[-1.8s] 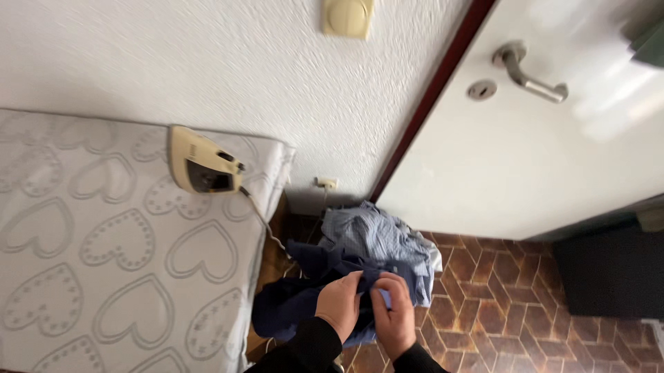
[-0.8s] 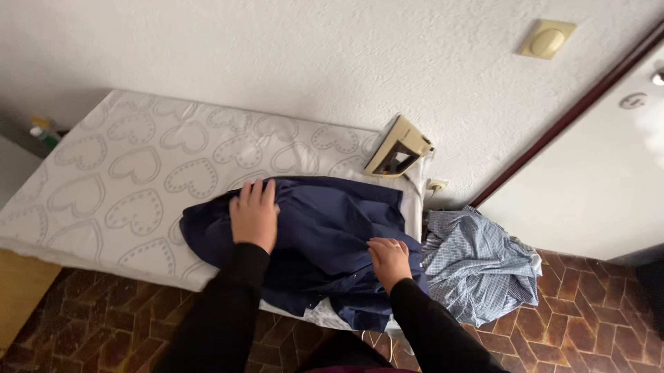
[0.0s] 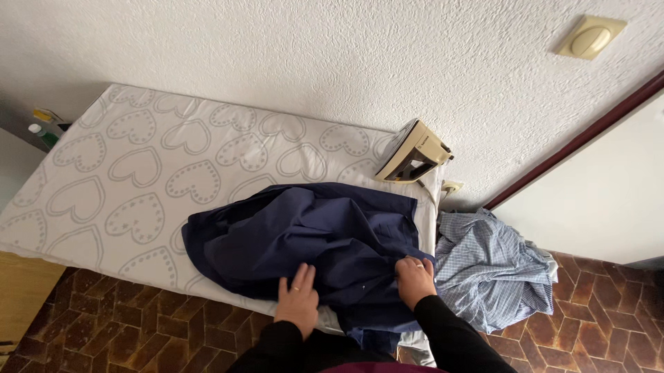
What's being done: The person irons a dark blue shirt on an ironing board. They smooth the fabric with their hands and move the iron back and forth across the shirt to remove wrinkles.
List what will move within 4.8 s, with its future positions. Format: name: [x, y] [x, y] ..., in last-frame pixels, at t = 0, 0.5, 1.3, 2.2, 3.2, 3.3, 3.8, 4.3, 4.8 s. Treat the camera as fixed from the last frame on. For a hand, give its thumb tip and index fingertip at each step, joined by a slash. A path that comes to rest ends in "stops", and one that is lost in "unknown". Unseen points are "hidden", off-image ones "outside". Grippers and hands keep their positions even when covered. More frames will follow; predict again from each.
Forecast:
dark blue shirt: [311, 249] [318, 246] [263, 220] [227, 84] [239, 156] [242, 166] [241, 179] [236, 174] [229, 168]
left hand: [314, 306]/[312, 296] [260, 233]/[260, 232] [176, 200]/[186, 180] [129, 74]/[128, 72] [151, 200]/[159, 195] [146, 218]/[161, 205] [144, 227]/[161, 211] [169, 179]/[166, 196] [166, 158]/[169, 123]
right hand: [399, 276]/[397, 272] [383, 254]/[381, 236] [324, 227]/[335, 199] [321, 87]/[320, 74] [314, 218]/[309, 217] [307, 234]/[302, 233] [331, 243]/[326, 243] [312, 221]/[330, 212] [341, 151]/[345, 151]

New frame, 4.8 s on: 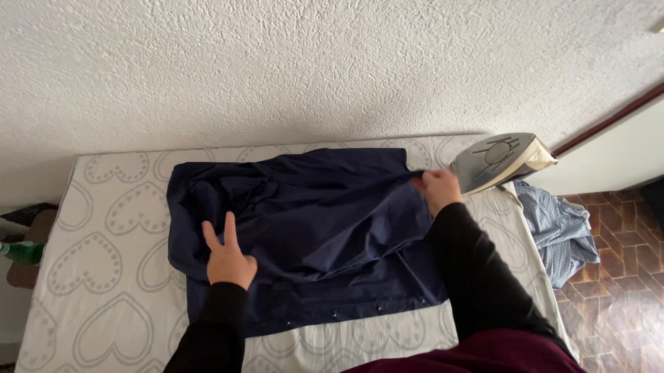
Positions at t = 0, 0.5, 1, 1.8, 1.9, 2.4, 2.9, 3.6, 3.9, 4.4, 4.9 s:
dark blue shirt: [311, 240] [321, 226] [314, 224] [310, 228] [312, 229] [312, 230] [307, 230] [309, 235] stops
left hand: [240, 258]/[226, 211] [235, 193]/[234, 188] [269, 222]/[270, 200] [276, 212]/[269, 182] [272, 216]/[272, 181] [253, 291]/[261, 269] [200, 317]/[208, 285] [191, 315]/[194, 304] [285, 276]/[300, 258] [282, 243]/[271, 230] [320, 238]/[313, 213]
right hand: [422, 179]/[423, 177] [435, 114]/[435, 117] [425, 161]/[446, 141] [404, 167]/[407, 156] [402, 180]/[409, 161] [463, 238]/[467, 231] [446, 259]/[453, 250] [480, 305]/[495, 295] [378, 282]/[380, 255] [384, 239]/[389, 216] [386, 227]/[393, 205]

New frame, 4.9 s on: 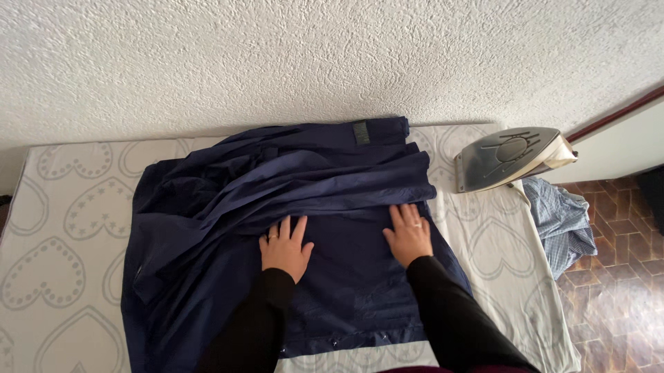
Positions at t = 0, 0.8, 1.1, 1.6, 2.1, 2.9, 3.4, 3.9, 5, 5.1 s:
left hand: [310, 244]/[303, 215] [322, 317]/[320, 284] [317, 337]/[319, 304] [307, 362]/[313, 332] [312, 360]/[315, 335] [322, 365]/[327, 341] [331, 345]/[341, 332] [334, 353]/[342, 348] outside/[330, 355] [305, 369]/[312, 345]
right hand: [384, 229]/[392, 204] [429, 268]/[441, 245] [388, 315]/[391, 285] [399, 291]/[407, 266] [429, 224]/[437, 212] [428, 221]/[435, 220] [465, 243]/[469, 260] [471, 302]/[485, 311] [410, 258]/[416, 235] [397, 275]/[399, 247]

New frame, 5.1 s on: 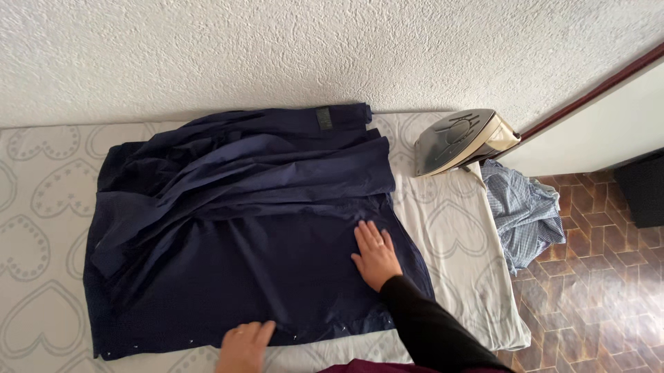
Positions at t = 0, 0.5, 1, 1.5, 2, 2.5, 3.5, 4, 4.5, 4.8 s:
dark blue shirt: [252, 231] [252, 231] [252, 231] [252, 231] [252, 231] [256, 217] [250, 208] [251, 210] [249, 224] [249, 224]
cream steam iron: [465, 142] [465, 142] [463, 145] [466, 248] [444, 328] [443, 316] [426, 257] [414, 230] [408, 215] [401, 251]
left hand: [264, 345]/[272, 323] [261, 341]/[268, 328] [357, 303]/[367, 282] [371, 265]/[378, 244] [403, 234]/[410, 228] [408, 233]/[415, 237] [387, 180]/[384, 190] [380, 164]/[380, 169] [376, 169]/[374, 175] [359, 232]/[359, 211]
right hand: [353, 255]/[355, 229] [474, 200]/[496, 188] [473, 163]/[484, 148] [458, 247]/[489, 242] [436, 325]/[467, 329] [438, 311]/[461, 315] [418, 247]/[437, 253] [409, 217]/[426, 222] [401, 202]/[420, 206] [391, 244]/[414, 240]

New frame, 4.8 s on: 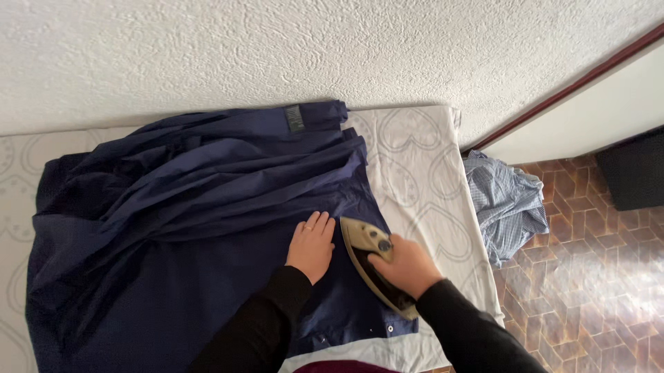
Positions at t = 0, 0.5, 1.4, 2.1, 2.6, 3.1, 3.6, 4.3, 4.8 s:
cream steam iron: [378, 264] [394, 237] [378, 233] [354, 222] [344, 224] [351, 257] [377, 307] [377, 289] [409, 296]
left hand: [334, 243]/[332, 220] [324, 263]/[319, 218] [311, 265]/[300, 212] [257, 207]/[261, 206] [267, 206]/[268, 208] [283, 314]/[291, 317] [287, 356]/[289, 355] [273, 359]/[282, 347] [268, 348]/[273, 343]
right hand: [367, 257]/[392, 251] [386, 219]/[412, 211] [379, 235]/[389, 216] [367, 222]/[362, 206] [356, 224]/[355, 209] [362, 263]/[361, 247] [387, 321]/[387, 304] [394, 293]/[392, 276] [424, 295]/[420, 270]

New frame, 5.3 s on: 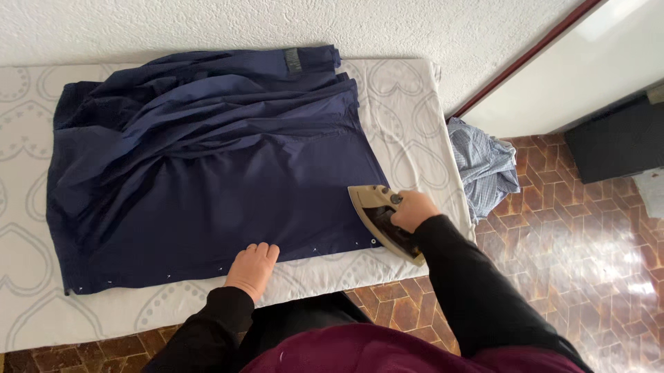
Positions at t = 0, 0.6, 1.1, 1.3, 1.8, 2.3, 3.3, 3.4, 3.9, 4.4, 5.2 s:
cream steam iron: [386, 221] [395, 232] [402, 195] [397, 181] [383, 156] [377, 162] [389, 207] [389, 206] [368, 211] [339, 218] [341, 184]
left hand: [267, 261]/[270, 258] [312, 264]/[312, 268] [382, 259]/[383, 263] [390, 250]/[391, 254] [392, 248]/[394, 250] [395, 246]/[397, 248] [327, 257]/[329, 247] [315, 258]/[323, 257] [295, 257]/[296, 255] [290, 263]/[295, 251] [295, 257]/[283, 221]
right hand: [404, 220]/[404, 213] [405, 226]/[411, 222] [412, 186]/[416, 186] [407, 171]/[407, 170] [393, 143]/[396, 143] [386, 151]/[387, 150] [396, 217]/[396, 205] [392, 221]/[393, 204] [378, 216]/[367, 206] [348, 220]/[338, 209] [346, 172]/[347, 164]

